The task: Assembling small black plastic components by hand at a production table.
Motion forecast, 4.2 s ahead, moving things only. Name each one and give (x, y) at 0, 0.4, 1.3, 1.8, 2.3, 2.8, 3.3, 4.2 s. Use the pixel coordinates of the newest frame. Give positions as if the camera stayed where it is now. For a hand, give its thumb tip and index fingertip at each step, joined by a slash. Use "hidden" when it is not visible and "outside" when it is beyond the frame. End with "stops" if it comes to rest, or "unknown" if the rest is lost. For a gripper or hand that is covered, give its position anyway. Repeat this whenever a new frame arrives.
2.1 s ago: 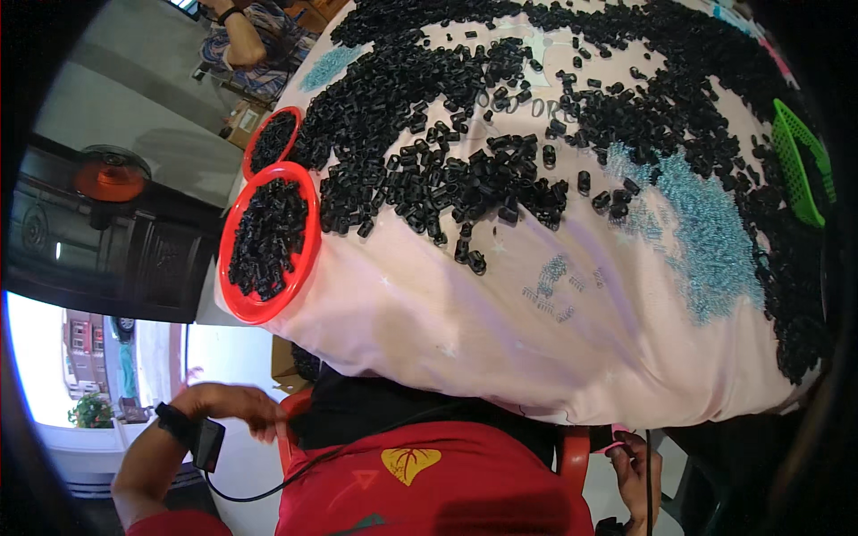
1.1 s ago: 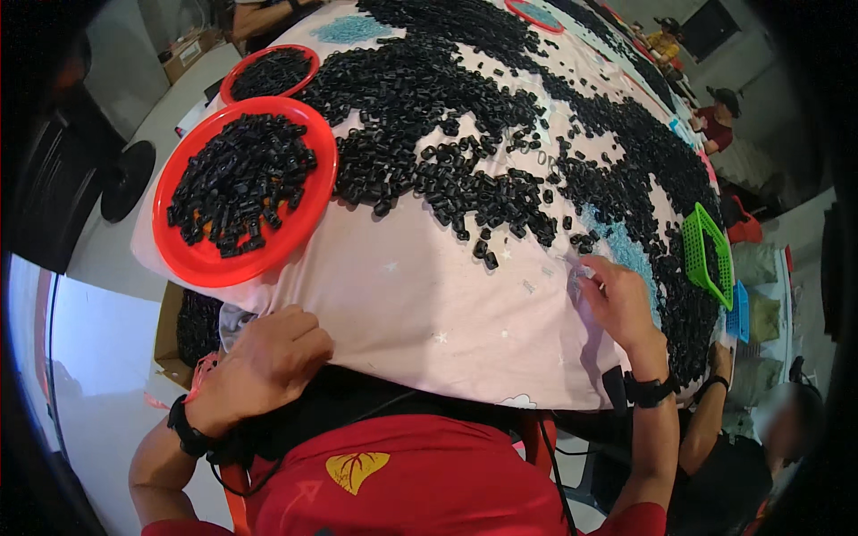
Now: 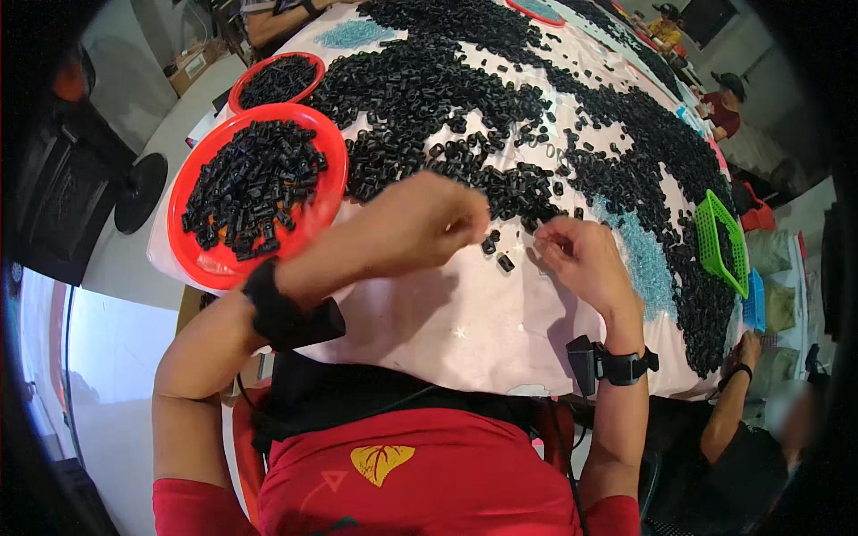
black plastic housing: (491, 243) (488, 253) (446, 250) (468, 268) (461, 259) (459, 261) (434, 255) (452, 265)
left hand: (473, 237)/(475, 230) (479, 261)/(487, 241) (446, 260)/(463, 241) (468, 281)/(473, 268) (459, 271)/(463, 262) (454, 268)/(462, 260) (430, 263)/(435, 258) (447, 274)/(456, 264)
right hand: (542, 249)/(540, 242) (529, 273)/(538, 266) (498, 249)/(490, 238) (475, 260)/(467, 246) (481, 259)/(469, 244) (485, 262)/(465, 244) (519, 246)/(516, 241) (479, 270)/(468, 250)

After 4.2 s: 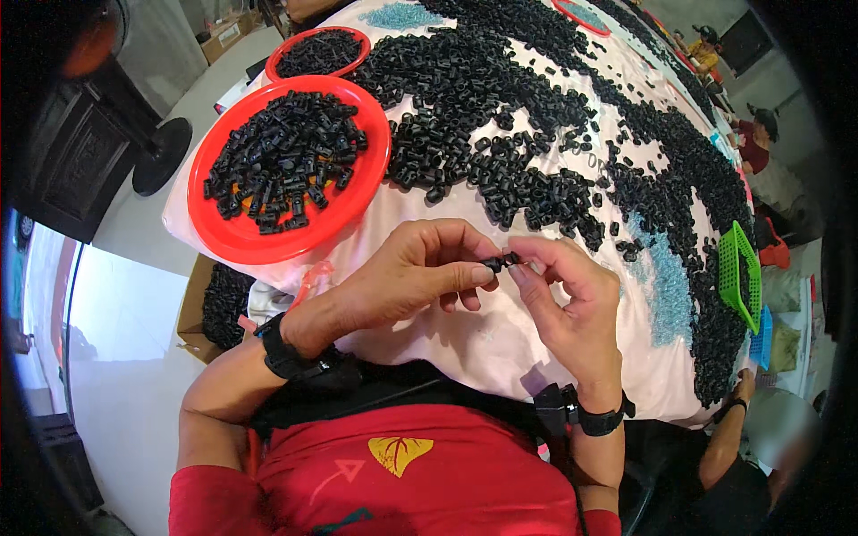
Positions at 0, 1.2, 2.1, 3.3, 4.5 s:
black plastic housing: (492, 265) (496, 277) (490, 286) (514, 262) (507, 271)
small black plastic insert: (511, 259) (505, 276) hidden hidden hidden
left hand: (488, 274)/(495, 264) (495, 286)/(498, 281) (485, 294)/(485, 289) (509, 246)/(523, 263) (502, 260)/(517, 287)
right hand: (520, 274)/(512, 252) (518, 286)/(512, 267) (512, 291)/(511, 280) (506, 283)/(517, 238) (503, 289)/(506, 251)

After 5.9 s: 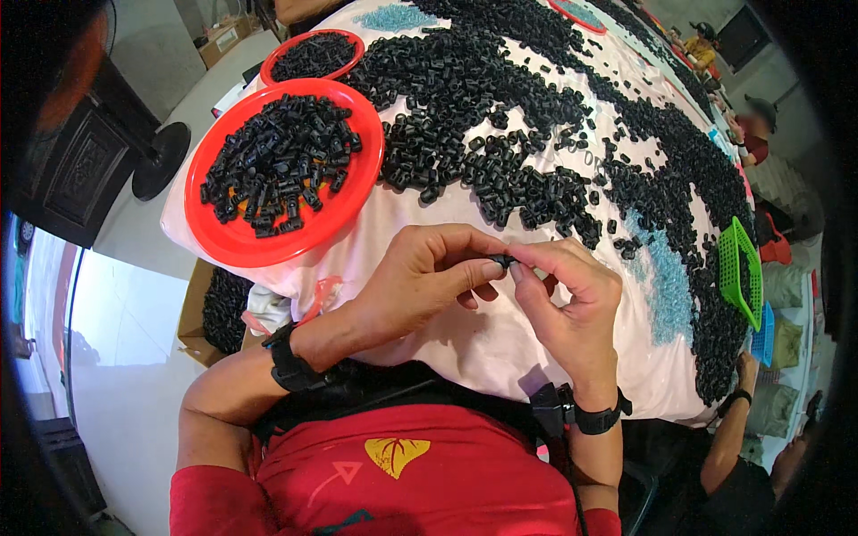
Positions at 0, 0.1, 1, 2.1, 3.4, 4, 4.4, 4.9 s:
black plastic housing: hidden hidden hidden hidden (531, 264) (531, 264) (526, 264) (506, 260)
left hand: (497, 270)/(508, 257) (496, 270)/(506, 258) (489, 285)/(497, 276) (500, 249)/(513, 261) (280, 115)/(322, 120) (482, 264)/(482, 251) (514, 274)/(526, 252) (497, 277)/(505, 258)
right hand: (523, 268)/(514, 246) (523, 271)/(514, 248) (513, 285)/(508, 270) (497, 277)/(506, 235) (563, 253)/(567, 244) (557, 253)/(543, 232) (577, 260)/(565, 247) (598, 276)/(597, 267)

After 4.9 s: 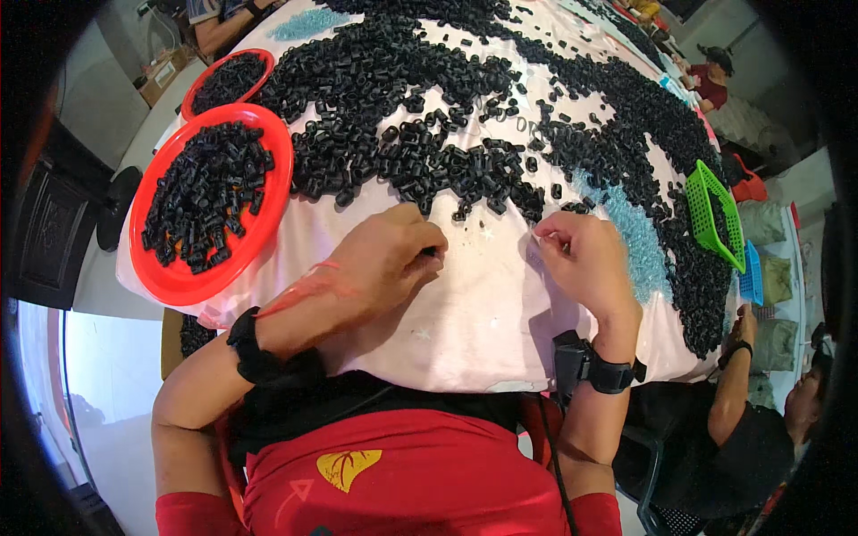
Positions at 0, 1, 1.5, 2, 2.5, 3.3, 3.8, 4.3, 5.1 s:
black plastic housing: (432, 251) (425, 258) (423, 256) (411, 258) (416, 254) (414, 259) (415, 274) (409, 277) (413, 259)
small black plastic insert: hidden hidden hidden (461, 215) (451, 234) (433, 253) hidden hidden hidden
left hand: (433, 268)/(440, 247) (436, 273)/(442, 252) (423, 267)/(435, 256) (420, 267)/(436, 258) (421, 262)/(439, 252) (423, 267)/(431, 256) (421, 279)/(428, 276) (408, 280)/(416, 275) (416, 267)/(423, 263)
right hand: (549, 246)/(546, 236) (447, 257)/(434, 242) (453, 257)/(432, 235) (476, 234)/(474, 216) (458, 243)/(452, 230) (452, 259)/(434, 243) (447, 273)/(439, 265) (440, 277)/(433, 265) (437, 267)/(431, 252)

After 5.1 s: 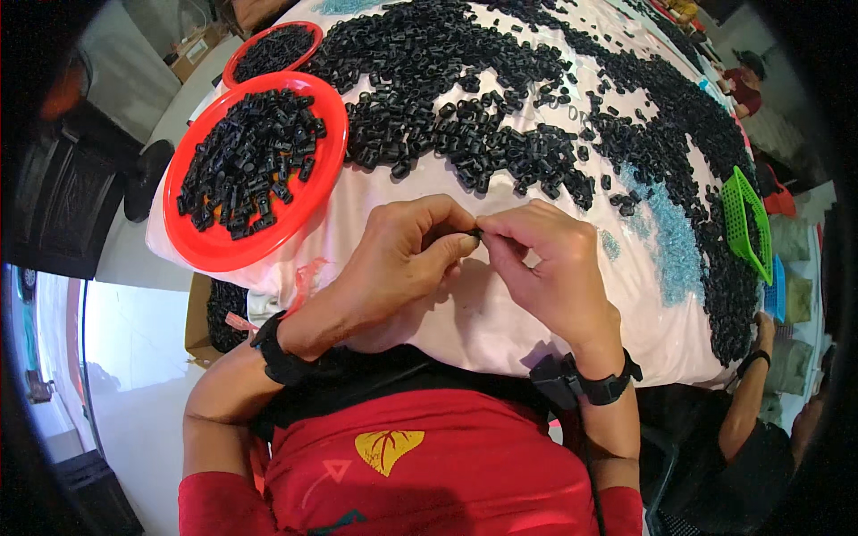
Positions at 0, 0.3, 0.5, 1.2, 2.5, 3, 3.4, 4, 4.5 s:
black plastic housing: (473, 234) (471, 231) (474, 227) (482, 226) (484, 236) (493, 232) hidden hidden hidden
left hand: (470, 245)/(476, 242) (476, 230)/(479, 234) (469, 227)/(476, 235) (470, 224)/(496, 252) (469, 220)/(500, 251) (471, 214)/(502, 242) (240, 117)/(283, 106) (501, 197)/(512, 180) (478, 225)/(481, 213)
right hand: (492, 247)/(488, 230) (483, 258)/(478, 219) (477, 258)/(474, 214) (483, 252)/(481, 207) (479, 254)/(479, 216) (479, 250)/(487, 204) (552, 204)/(560, 180) (577, 208)/(570, 197) (599, 235)/(599, 233)

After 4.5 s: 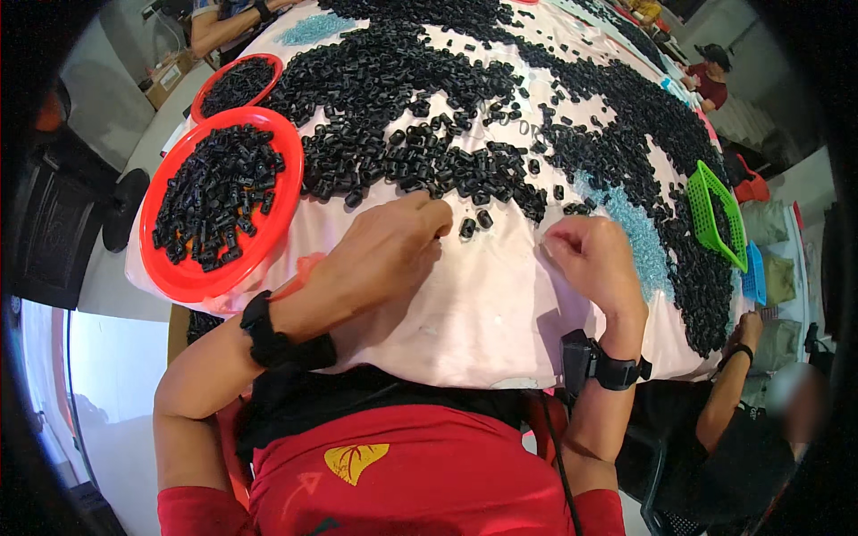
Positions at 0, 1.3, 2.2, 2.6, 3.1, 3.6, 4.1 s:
black plastic housing: hidden (416, 243) (433, 240) (443, 252) (403, 242) (417, 252) (422, 256)
left hand: (432, 245)/(434, 234) (416, 253)/(421, 232) (432, 254)/(435, 231) (443, 267)/(447, 247) (394, 255)/(403, 236) (414, 266)/(421, 246) (421, 268)/(427, 254)
right hand: (555, 245)/(555, 243) (492, 243)/(488, 237) (481, 246)/(472, 228) (470, 258)/(454, 236) (452, 247)/(433, 225) (445, 248)/(429, 226) (441, 256)/(429, 237)

